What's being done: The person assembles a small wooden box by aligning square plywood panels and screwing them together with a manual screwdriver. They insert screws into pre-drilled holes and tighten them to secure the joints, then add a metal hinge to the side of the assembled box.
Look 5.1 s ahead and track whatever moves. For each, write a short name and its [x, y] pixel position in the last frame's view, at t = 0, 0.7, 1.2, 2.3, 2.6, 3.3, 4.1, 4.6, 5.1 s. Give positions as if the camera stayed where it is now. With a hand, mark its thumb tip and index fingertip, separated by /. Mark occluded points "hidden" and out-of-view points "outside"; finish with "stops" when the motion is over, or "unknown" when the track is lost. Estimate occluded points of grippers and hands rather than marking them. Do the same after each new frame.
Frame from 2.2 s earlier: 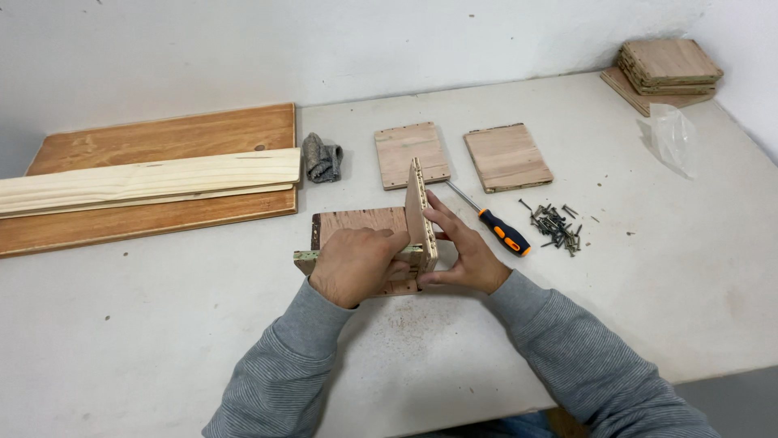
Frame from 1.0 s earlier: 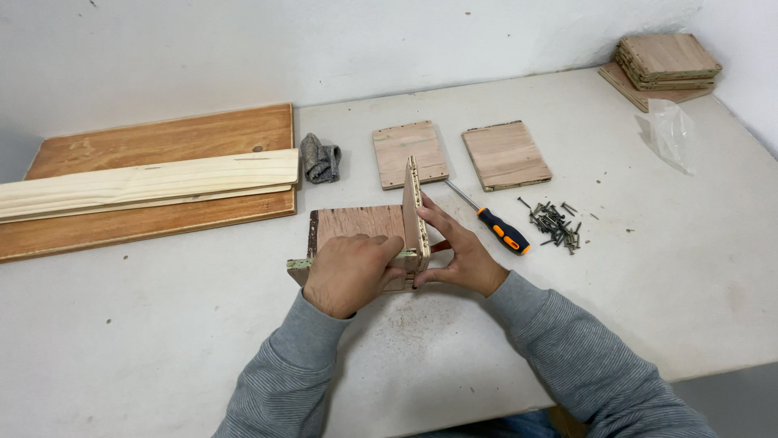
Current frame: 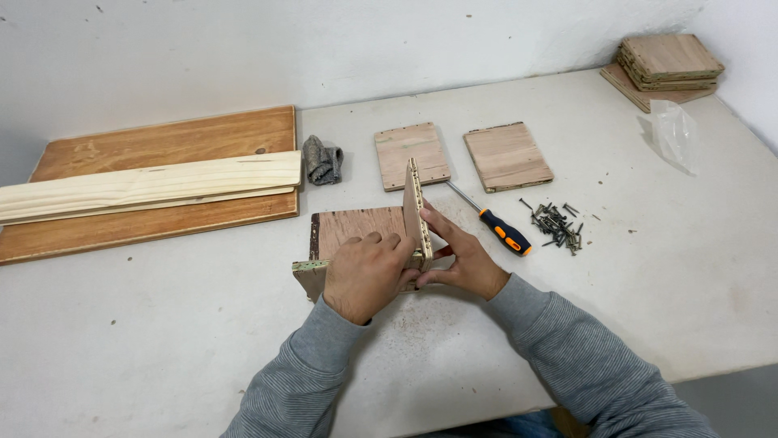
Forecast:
green-edged plywood panel: [353, 273] [354, 274] [342, 258] [353, 268] stops
left hand: [413, 276]/[400, 256] [413, 277]/[403, 258] [381, 259]/[363, 240] [325, 288]/[318, 252] [395, 282]/[392, 240] [414, 273]/[404, 258] [422, 274]/[405, 261] [417, 273]/[407, 253] [424, 273]/[422, 235]
right hand: [415, 285]/[421, 206] [416, 284]/[423, 208] [409, 286]/[427, 211] [394, 269]/[405, 248] [395, 272]/[404, 249] [417, 282]/[414, 218] [419, 279]/[416, 217] [418, 281]/[417, 218] [415, 279]/[433, 202]

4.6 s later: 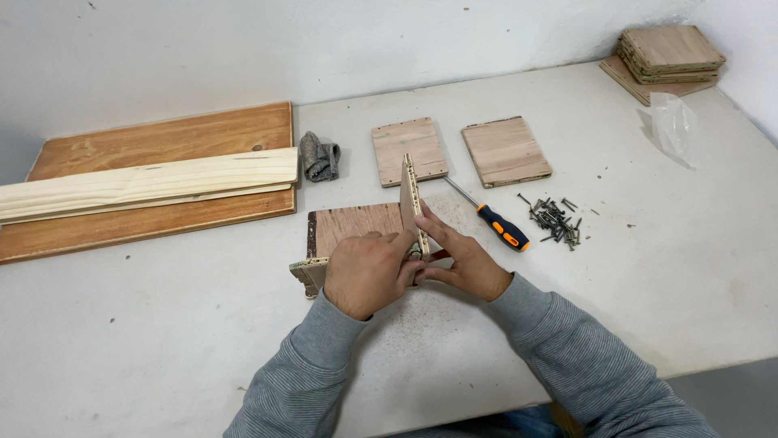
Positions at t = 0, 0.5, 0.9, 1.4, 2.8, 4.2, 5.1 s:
green-edged plywood panel: [353, 270] [353, 269] [354, 269] [354, 269] [377, 297] [350, 268] [350, 272]
left hand: [416, 270]/[406, 250] [422, 270]/[420, 232] [422, 267]/[426, 228] [420, 269]/[425, 231] [412, 335]/[396, 276] [407, 273]/[400, 254] [418, 274]/[397, 259]
right hand: [417, 277]/[415, 215] [414, 276]/[431, 198] [415, 276]/[424, 205] [415, 278]/[422, 207] [408, 292]/[402, 290] [415, 283]/[408, 222] [416, 280]/[409, 222]

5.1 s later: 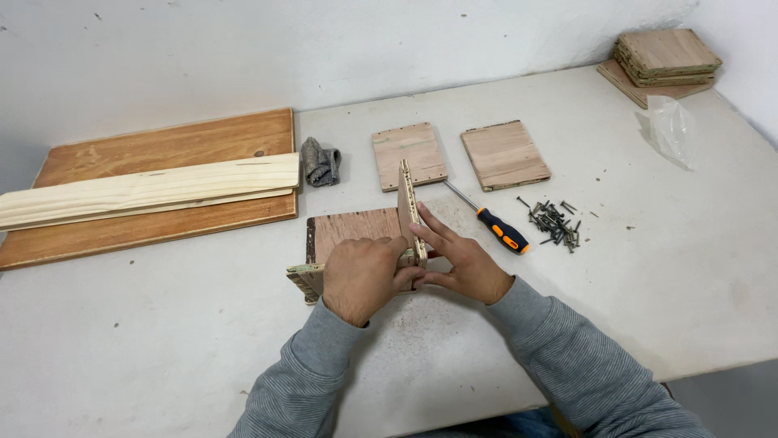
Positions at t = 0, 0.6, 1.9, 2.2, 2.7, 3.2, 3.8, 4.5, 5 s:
small dark screw: hidden hidden [523, 183] [440, 252] [429, 254] hidden hidden [430, 258] [429, 257]
left hand: [417, 276]/[396, 261] [414, 275]/[395, 261] [414, 275]/[394, 261] [413, 276]/[394, 262] [413, 276]/[394, 263] [415, 275]/[399, 260] [425, 273]/[422, 209] [421, 273]/[427, 225] [420, 274]/[425, 226]
right hand: [415, 282]/[408, 225] [448, 250]/[451, 185] [526, 185]/[528, 179] [448, 248]/[445, 238] [432, 251]/[431, 245] [430, 240]/[428, 262] [429, 228]/[431, 280] [432, 258]/[430, 253] [434, 252]/[432, 256]

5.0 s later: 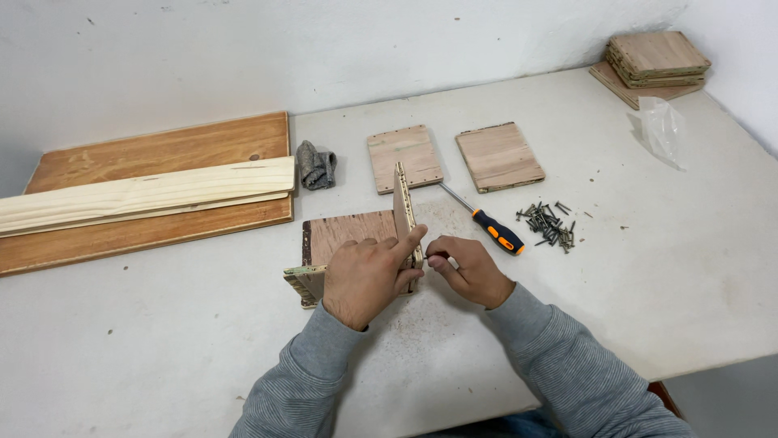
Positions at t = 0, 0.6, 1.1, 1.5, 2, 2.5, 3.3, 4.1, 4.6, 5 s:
black and orange screwdriver: [484, 220] [484, 220] [484, 220] [484, 220] [484, 220] [484, 217] [530, 225] [514, 225] stops
right hand: [430, 255]/[428, 258] [426, 256]/[420, 255] [429, 247]/[426, 273] [429, 247]/[426, 273] [428, 253]/[423, 264] [488, 239]/[499, 213] [596, 200]/[592, 192] [574, 200]/[572, 196] [571, 200]/[568, 196] [566, 200]/[563, 197]

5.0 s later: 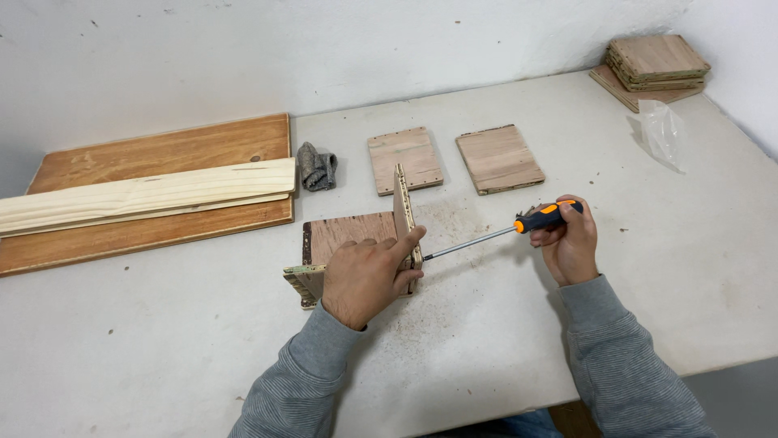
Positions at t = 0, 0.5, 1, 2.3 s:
right hand: [565, 203]/[563, 200] [555, 206]/[547, 210] [572, 202]/[566, 193] [561, 217]/[567, 201]

